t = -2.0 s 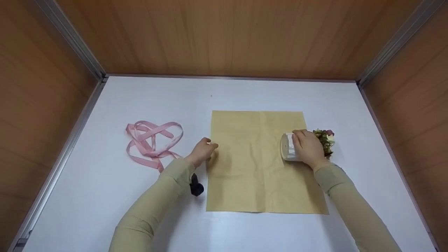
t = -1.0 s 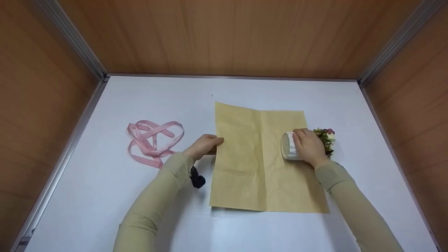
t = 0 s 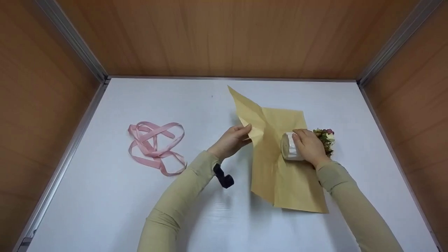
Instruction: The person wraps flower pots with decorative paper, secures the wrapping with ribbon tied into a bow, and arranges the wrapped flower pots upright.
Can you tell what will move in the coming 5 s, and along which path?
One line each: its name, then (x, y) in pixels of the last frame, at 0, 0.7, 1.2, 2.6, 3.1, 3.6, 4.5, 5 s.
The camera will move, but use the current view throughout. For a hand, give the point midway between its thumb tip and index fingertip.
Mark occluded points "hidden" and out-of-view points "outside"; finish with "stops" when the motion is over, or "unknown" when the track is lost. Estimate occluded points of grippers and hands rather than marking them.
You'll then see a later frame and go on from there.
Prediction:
green and yellow wrapping paper: (275, 158) (293, 158) (295, 157) (314, 146) (316, 152) (311, 159) (307, 160) (305, 158)
left hand: (251, 129) (280, 129) (289, 130) (299, 144) (298, 146) (296, 145) (285, 141) (287, 142)
right hand: (291, 132) (300, 124) (310, 119) (326, 119) (329, 123) (297, 143) stops

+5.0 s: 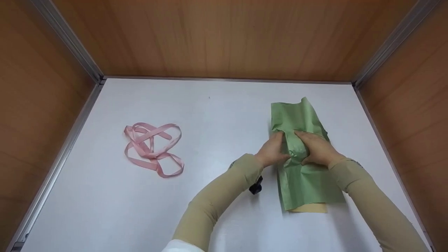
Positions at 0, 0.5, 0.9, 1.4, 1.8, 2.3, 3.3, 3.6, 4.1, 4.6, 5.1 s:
green and yellow wrapping paper: (302, 160) (301, 158) (306, 155) (305, 151) (302, 150) (300, 150) (279, 143) (275, 146) (277, 142) (280, 140) (277, 144)
white pot with flowers: hidden hidden hidden hidden hidden hidden (276, 116) (265, 120) hidden hidden hidden
left hand: (285, 143) (287, 147) (287, 147) (292, 147) (291, 147) (292, 146) (277, 152) (270, 154) (265, 146) (271, 138) (269, 140)
right hand: (295, 147) (296, 148) (300, 131) (305, 149) (302, 152) (301, 150) (285, 146) (280, 148) (288, 138) (279, 133) (280, 135)

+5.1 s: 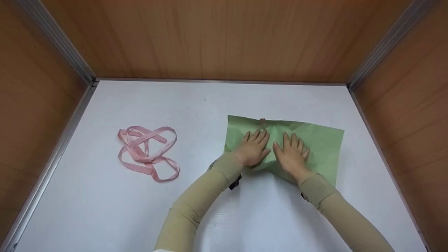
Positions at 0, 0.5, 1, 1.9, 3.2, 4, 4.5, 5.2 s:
left hand: (266, 142) (264, 142) (267, 134) (262, 142) (223, 144) (230, 150) (230, 151) (241, 145)
right hand: (277, 137) (282, 126) (273, 123) (269, 133) (263, 137) unknown

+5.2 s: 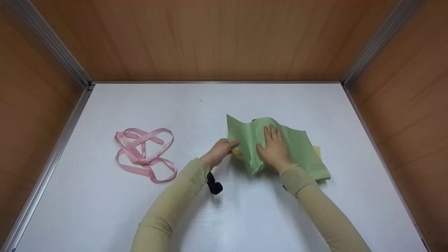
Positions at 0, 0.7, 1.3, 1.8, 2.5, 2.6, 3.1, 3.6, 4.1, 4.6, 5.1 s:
green and yellow wrapping paper: (266, 146) (276, 146) (275, 148) (277, 147) (277, 146) (277, 146) (285, 149) stops
left hand: (238, 144) (252, 133) (262, 135) (270, 140) (280, 153) stops
right hand: (259, 135) (259, 134) (277, 122) (289, 121) (293, 122) (292, 122) (311, 133) (319, 153) (308, 160) (314, 156) (312, 164)

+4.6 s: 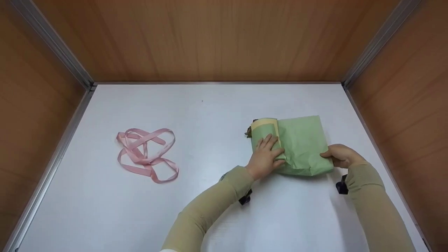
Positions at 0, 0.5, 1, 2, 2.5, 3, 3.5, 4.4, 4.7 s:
green and yellow wrapping paper: (290, 147) (288, 149) (288, 147) (277, 144) (282, 143) (275, 144) (270, 144) stops
left hand: (282, 156) (281, 157) (281, 157) (280, 157) (281, 156) (279, 156) (270, 139) (263, 132) (262, 139)
right hand: (315, 156) (312, 164) (314, 156) (285, 142) unknown

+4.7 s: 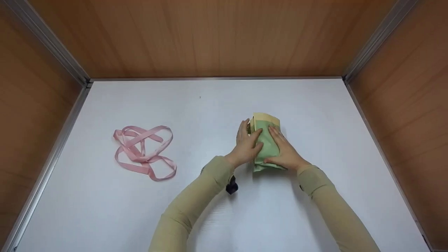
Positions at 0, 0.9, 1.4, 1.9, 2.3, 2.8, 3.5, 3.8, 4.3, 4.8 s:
green and yellow wrapping paper: (267, 142) (267, 143) (266, 143) (267, 142) (268, 141) (267, 140) (266, 141) (267, 142) (259, 146) (252, 158)
white pot with flowers: (249, 128) (248, 128) (248, 129) (248, 129) (249, 128) (248, 128) (248, 128) (250, 127) (243, 131) (235, 141)
left hand: (260, 136) (260, 151) (259, 155) (261, 155) (262, 154) (263, 154) (263, 144) (263, 144) (254, 149) (248, 163)
right hand: (261, 143) (264, 144) (264, 144) (264, 143) (270, 148) (265, 147) (263, 147) (263, 148) (255, 152) (250, 167)

